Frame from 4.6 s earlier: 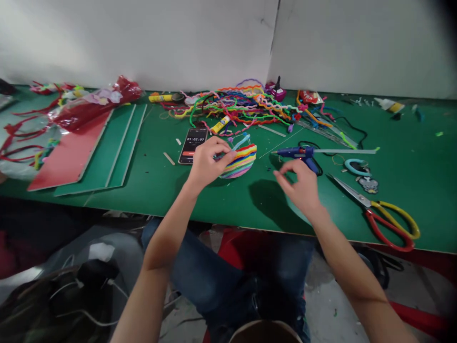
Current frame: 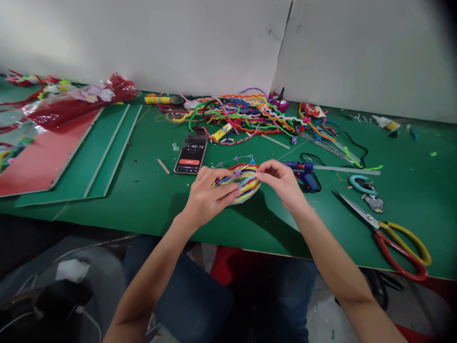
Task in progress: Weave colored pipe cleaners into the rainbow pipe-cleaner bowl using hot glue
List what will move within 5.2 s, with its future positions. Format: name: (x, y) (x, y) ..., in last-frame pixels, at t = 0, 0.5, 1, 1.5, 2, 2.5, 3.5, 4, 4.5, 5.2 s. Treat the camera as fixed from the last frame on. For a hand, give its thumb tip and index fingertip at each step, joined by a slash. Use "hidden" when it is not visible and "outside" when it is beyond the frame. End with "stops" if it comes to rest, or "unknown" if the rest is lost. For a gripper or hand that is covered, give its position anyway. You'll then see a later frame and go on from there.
rainbow pipe-cleaner bowl: (239, 183) (233, 178) (233, 176) (233, 168) (233, 170) (234, 185) (231, 188) (230, 188) (231, 188) (234, 187)
blue hot glue gun: (300, 170) (300, 170) (300, 170) (300, 170) (300, 170) (300, 170) (289, 183) (286, 185) (297, 176) (292, 185)
left hand: (239, 190)/(238, 188) (225, 179)/(229, 176) (222, 174)/(226, 166) (234, 183)/(231, 183) (232, 185)/(231, 185) (223, 181)/(223, 188) (226, 184)/(224, 186) (226, 185)/(225, 186) (227, 185)/(226, 180) (231, 189)/(231, 180)
right hand: (255, 174)/(258, 173) (252, 182)/(250, 182) (250, 181)/(249, 184) (245, 184)/(242, 187) (245, 183)/(241, 185) (314, 183)/(334, 185) (266, 190)/(281, 187) (267, 190)/(280, 191) (286, 182)/(294, 178) (288, 193)/(298, 193)

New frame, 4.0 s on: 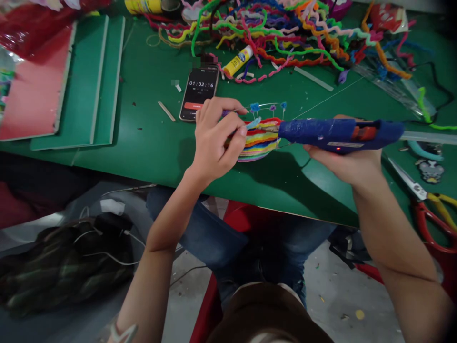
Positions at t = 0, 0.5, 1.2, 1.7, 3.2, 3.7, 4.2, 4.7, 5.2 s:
blue hot glue gun: (343, 134) (350, 126) (350, 134) stops
left hand: (249, 131)/(246, 136) (250, 131)/(248, 125) (255, 138)/(255, 127) (256, 139)/(259, 129) (244, 131)/(251, 120) (247, 132)/(251, 121) (247, 131)/(252, 122) (248, 132)/(253, 122) (250, 132)/(249, 111)
right hand: (301, 144)/(320, 146) (324, 137)/(336, 132) (329, 150)/(342, 152) (266, 122)/(286, 71) outside unknown

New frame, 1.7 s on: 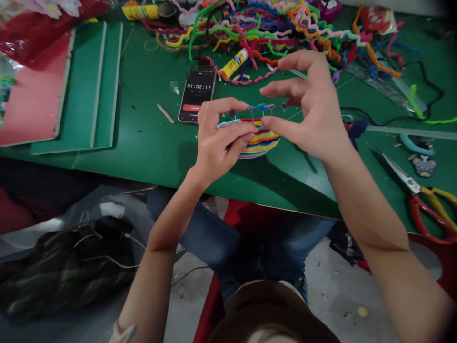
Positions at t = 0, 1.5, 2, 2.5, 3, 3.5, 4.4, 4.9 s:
rainbow pipe-cleaner bowl: (253, 135) (253, 132) (254, 132) (253, 133) (250, 132) (249, 131) (248, 133) (246, 129)
left hand: (253, 137)/(256, 128) (242, 129)/(248, 119) (244, 131)/(248, 120) (244, 129)/(249, 121) (245, 130)/(250, 121) (247, 130)/(246, 111) (251, 134)/(243, 136) (249, 154)/(232, 122)
right hand: (262, 120)/(280, 71) outside unknown

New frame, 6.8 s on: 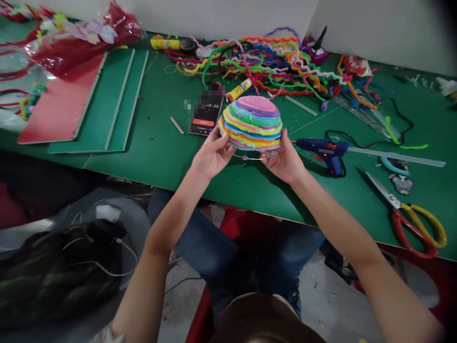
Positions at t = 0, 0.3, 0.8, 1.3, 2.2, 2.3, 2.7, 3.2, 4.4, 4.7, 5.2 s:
rainbow pipe-cleaner bowl: (251, 126) (250, 126) (248, 127) (246, 128) (253, 124) (252, 124) (251, 123) (242, 122) (245, 128) (244, 128) (247, 130)
left hand: (225, 130)/(226, 119) (225, 130)/(226, 121) (217, 123)/(224, 122) (221, 125)/(224, 123) (245, 142)/(222, 114) (244, 140)/(220, 112) (241, 139)/(220, 111) (232, 137)/(217, 110) (236, 142)/(219, 113) (235, 141)/(218, 113) (240, 146)/(222, 114)
right hand: (279, 126)/(265, 136) (276, 128)/(265, 138) (271, 134)/(263, 142) (271, 137)/(263, 143) (276, 134)/(269, 141) (274, 136)/(268, 142) (269, 139)/(265, 143) (258, 144)/(252, 151) (300, 120)/(297, 132) (357, 120)/(343, 141) (273, 149)/(272, 141)

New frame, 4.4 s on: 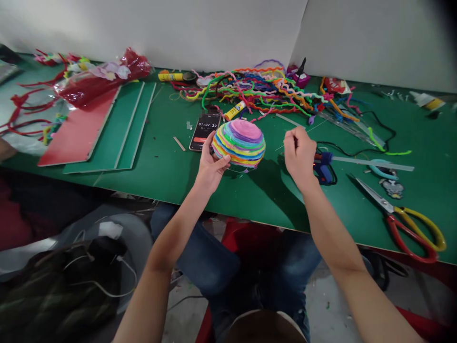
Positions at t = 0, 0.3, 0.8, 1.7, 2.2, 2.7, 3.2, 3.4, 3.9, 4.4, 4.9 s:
right hand: (286, 135)/(285, 146) (329, 135)/(322, 152) (265, 161)/(263, 154) (284, 137)/(279, 136) (347, 120)/(333, 122) (269, 141)/(275, 152) (267, 141)/(267, 142) (261, 144)/(261, 145) (252, 152)/(265, 160) (260, 154)/(267, 164) (268, 149)/(260, 151)

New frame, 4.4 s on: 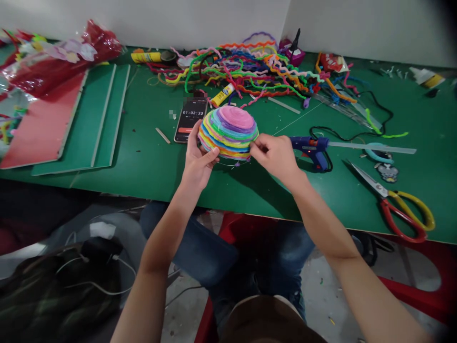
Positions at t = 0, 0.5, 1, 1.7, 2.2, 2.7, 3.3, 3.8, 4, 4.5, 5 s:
rainbow pipe-cleaner bowl: (228, 134) (228, 135) (217, 128) (180, 108) (184, 111) (193, 113) (182, 103) (175, 105) (176, 108) (176, 108) (179, 111)
left hand: (219, 148)/(203, 122) (219, 149)/(203, 123) (183, 138)/(191, 130) (135, 127)/(154, 128) (143, 126)/(165, 123) (158, 128)/(164, 122) (142, 126)/(144, 108) (134, 124)/(136, 107) (136, 125)/(141, 110) (139, 127)/(150, 121) (145, 126)/(147, 116)
right hand: (252, 142)/(259, 154) (259, 136)/(251, 139) (264, 128)/(256, 141) (220, 214)/(206, 201) (219, 163)/(219, 165) unknown

